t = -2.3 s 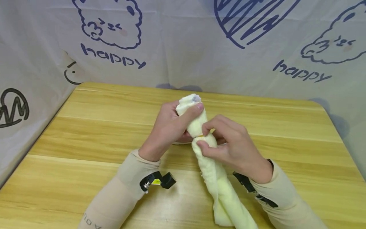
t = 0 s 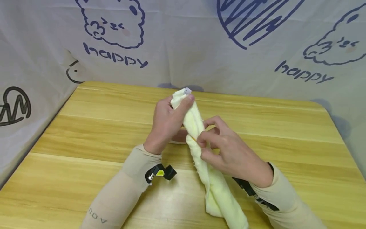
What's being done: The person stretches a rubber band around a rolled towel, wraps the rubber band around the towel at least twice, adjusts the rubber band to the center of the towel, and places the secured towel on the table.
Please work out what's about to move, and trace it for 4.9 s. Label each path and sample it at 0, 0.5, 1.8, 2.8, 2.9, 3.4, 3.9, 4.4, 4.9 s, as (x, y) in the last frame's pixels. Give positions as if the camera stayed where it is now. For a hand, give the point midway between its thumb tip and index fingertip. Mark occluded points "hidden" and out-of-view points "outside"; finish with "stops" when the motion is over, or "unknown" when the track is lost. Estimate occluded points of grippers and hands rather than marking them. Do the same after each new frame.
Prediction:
rolled pale yellow towel: (204, 162) (199, 158) (203, 158) (210, 148) (210, 147) (207, 156) (206, 160) (209, 158) (209, 154)
orange rubber band: (194, 139) (192, 140) (199, 142) (207, 131) (207, 131) (203, 142) (202, 148) (206, 144) (204, 136)
left hand: (191, 102) (187, 98) (188, 99) (194, 100) (196, 103) (197, 109) (198, 113) (196, 111) (195, 105)
right hand: (200, 146) (199, 148) (202, 145) (208, 132) (210, 131) (205, 141) (203, 147) (203, 142) (211, 131)

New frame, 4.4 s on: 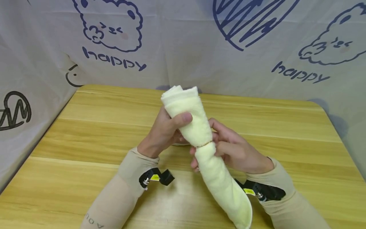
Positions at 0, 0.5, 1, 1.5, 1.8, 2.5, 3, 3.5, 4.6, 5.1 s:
rolled pale yellow towel: (207, 158) (208, 154) (208, 152) (205, 155) (204, 156) (206, 159) (201, 158) (197, 154) (193, 151) (191, 149)
orange rubber band: (204, 144) (202, 136) (199, 132) (196, 135) (195, 136) (199, 139) (197, 140) (193, 140) (190, 140) (188, 141)
left hand: (193, 112) (193, 106) (188, 102) (191, 102) (191, 103) (193, 105) (189, 102) (184, 100) (180, 98) (177, 97)
right hand: (202, 143) (209, 132) (203, 128) (198, 136) (197, 136) (204, 138) (203, 142) (200, 144) (198, 147) (197, 150)

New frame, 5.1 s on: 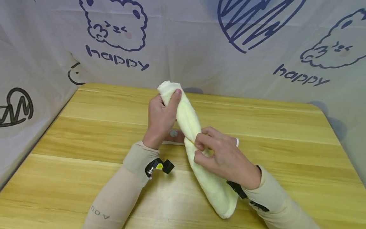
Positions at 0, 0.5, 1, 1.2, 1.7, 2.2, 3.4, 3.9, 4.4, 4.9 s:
rolled pale yellow towel: (193, 149) (193, 148) (193, 148) (194, 148) (193, 148) (198, 148) (201, 145) (208, 139) (208, 137) (202, 136)
orange rubber band: (190, 141) (191, 143) (190, 147) (191, 148) (191, 149) (197, 146) (199, 142) (206, 136) (209, 142) (203, 138)
left hand: (180, 97) (179, 96) (179, 96) (179, 96) (179, 96) (181, 97) (179, 95) (183, 96) (189, 97) (189, 100)
right hand: (200, 150) (200, 154) (201, 157) (202, 159) (202, 158) (204, 152) (201, 137) (210, 130) (208, 131) (195, 140)

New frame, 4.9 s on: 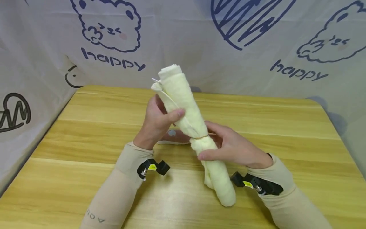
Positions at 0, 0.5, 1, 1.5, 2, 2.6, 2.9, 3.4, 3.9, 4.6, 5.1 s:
rolled pale yellow towel: (198, 135) (196, 130) (197, 130) (192, 134) (191, 136) (194, 137) (192, 138) (195, 146) (197, 145) (194, 143) (191, 141)
orange rubber band: (200, 137) (193, 128) (195, 127) (191, 131) (190, 132) (192, 134) (190, 136) (193, 143) (197, 145) (195, 145) (192, 146)
left hand: (184, 100) (178, 96) (178, 93) (181, 97) (181, 98) (180, 101) (186, 103) (187, 103) (186, 103) (181, 100) (176, 98)
right hand: (192, 139) (193, 141) (194, 140) (191, 144) (192, 131) (194, 135) (192, 137) (197, 142) (200, 142) (201, 145) (198, 148)

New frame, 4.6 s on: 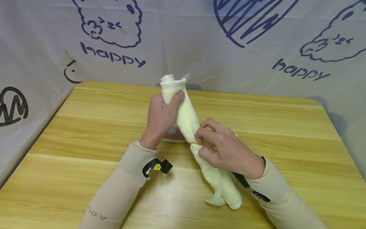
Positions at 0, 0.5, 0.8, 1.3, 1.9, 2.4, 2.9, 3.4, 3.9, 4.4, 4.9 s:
rolled pale yellow towel: (194, 141) (191, 140) (190, 139) (190, 138) (190, 136) (188, 135) (186, 131) (184, 129) (183, 131) (186, 135) (187, 137)
orange rubber band: (196, 144) (192, 145) (190, 144) (191, 145) (191, 141) (189, 138) (189, 135) (187, 133) (185, 135) (187, 140) (189, 142)
left hand: (182, 98) (177, 96) (174, 95) (175, 93) (173, 92) (172, 90) (167, 87) (163, 86) (165, 86) (173, 91) (173, 92)
right hand: (202, 144) (198, 147) (198, 148) (198, 147) (194, 145) (192, 146) (189, 138) (188, 141) (187, 140) (190, 142) (194, 145)

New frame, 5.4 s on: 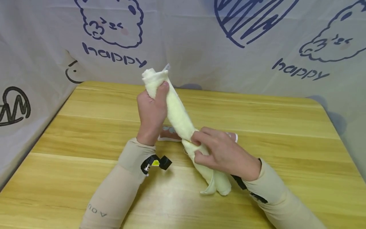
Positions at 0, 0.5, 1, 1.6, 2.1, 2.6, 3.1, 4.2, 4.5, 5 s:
rolled pale yellow towel: (187, 134) (186, 132) (191, 128) (195, 130) (193, 122) (198, 123) (195, 124) stops
orange rubber band: (189, 141) (187, 141) (194, 135) (196, 139) (195, 127) (197, 125) (194, 128) (197, 134) stops
left hand: (167, 88) (167, 86) (171, 85) (185, 95) (179, 89) (183, 88) (182, 89) (186, 91) (185, 91) (182, 89)
right hand: (197, 148) (194, 145) (200, 136) (199, 133) (194, 133) (201, 130) (198, 132) (198, 134) (198, 135) (199, 138)

